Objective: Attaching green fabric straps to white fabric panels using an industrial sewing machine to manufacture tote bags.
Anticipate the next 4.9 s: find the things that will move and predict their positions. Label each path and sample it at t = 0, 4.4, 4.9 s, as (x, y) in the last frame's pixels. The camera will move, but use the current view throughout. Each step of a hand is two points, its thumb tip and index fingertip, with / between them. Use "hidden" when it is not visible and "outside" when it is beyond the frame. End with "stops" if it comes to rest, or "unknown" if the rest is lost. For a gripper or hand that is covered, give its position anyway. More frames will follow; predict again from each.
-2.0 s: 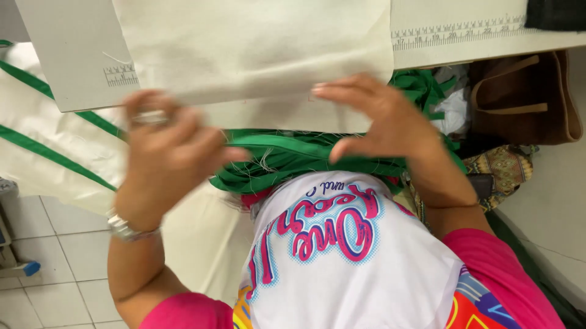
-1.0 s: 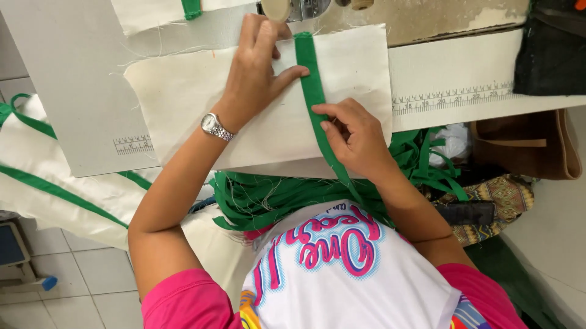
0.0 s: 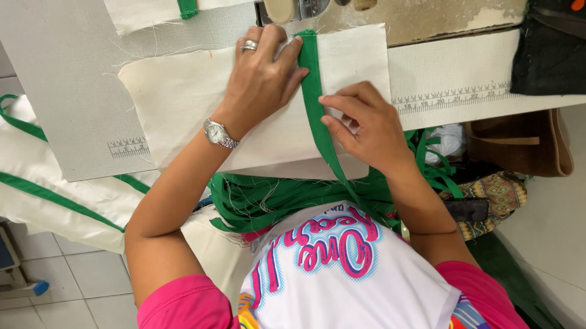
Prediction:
white fabric panel: (261, 102) (272, 94) (272, 94)
green fabric strap: (320, 133) (344, 122) (344, 122)
white panel with green straps: (165, 11) hidden (74, 186)
dark thread snips: hidden (467, 65) (453, 82)
right hand: (323, 119)/(319, 103) (455, 74)/(468, 77) (445, 90)/(449, 82)

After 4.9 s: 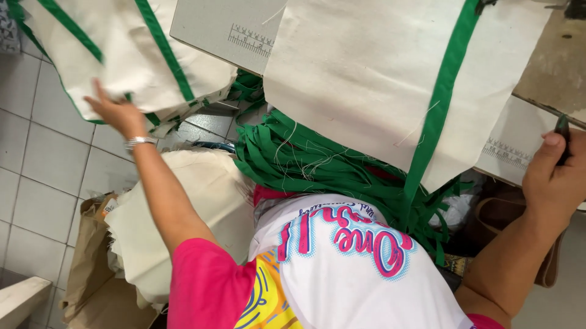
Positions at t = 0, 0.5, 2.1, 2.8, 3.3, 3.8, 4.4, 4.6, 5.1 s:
white fabric panel: (394, 73) (394, 73) (394, 73) (394, 73) (394, 73) (415, 65) (408, 72) (414, 65) (427, 31)
green fabric strap: (432, 128) (432, 128) (432, 128) (432, 128) (432, 128) (469, 154) (427, 137) (431, 131) (446, 104)
white panel with green straps: (124, 46) (110, 49) (136, 58) (129, 36) (160, 49) stops
dark thread snips: (561, 135) (561, 156) (548, 150) hidden hidden hidden hidden hidden hidden
left hand: (117, 105)/(93, 77) outside (134, 107)/(136, 115) (189, 85)/(169, 65) (315, 84)/(315, 74) (426, 178)/(422, 181) (399, 169)/(403, 164) (443, 97)/(435, 96) (444, 103)/(459, 62)
right hand: (555, 136)/(550, 136) (559, 158)/(542, 160) (546, 154)/(528, 159) unknown

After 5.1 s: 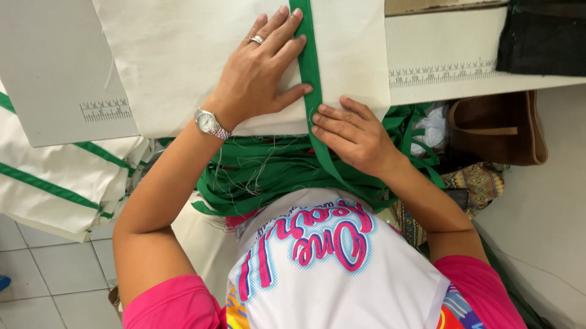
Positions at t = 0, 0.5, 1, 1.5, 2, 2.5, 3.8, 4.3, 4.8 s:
white fabric panel: (243, 41) (242, 25) outside (241, 4) (241, 4) (241, 4) outside outside hidden
green fabric strap: (312, 91) (307, 59) (306, 31) (317, 45) (320, 52) (316, 55) (304, 43) (300, 25) hidden
left hand: (315, 87)/(304, 42) (305, 30)/outside outside (321, 219)/(333, 210) (318, 115)/(346, 95) (321, 104)/(345, 93) (307, 59)/(302, 37) (296, 32)/(290, 2) unknown
right hand: (318, 132)/(313, 130) (317, 83)/(308, 80) (312, 39)/(303, 31) (535, 7)/outside outside (380, 13)/(379, 15) outside outside outside

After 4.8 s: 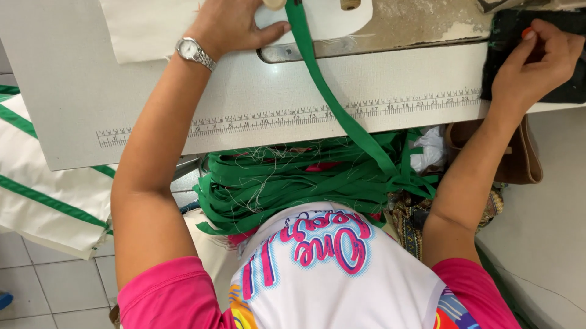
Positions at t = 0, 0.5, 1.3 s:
right hand: (538, 29)/(535, 20) (546, 31)/(543, 20) (421, 42)/(412, 46)

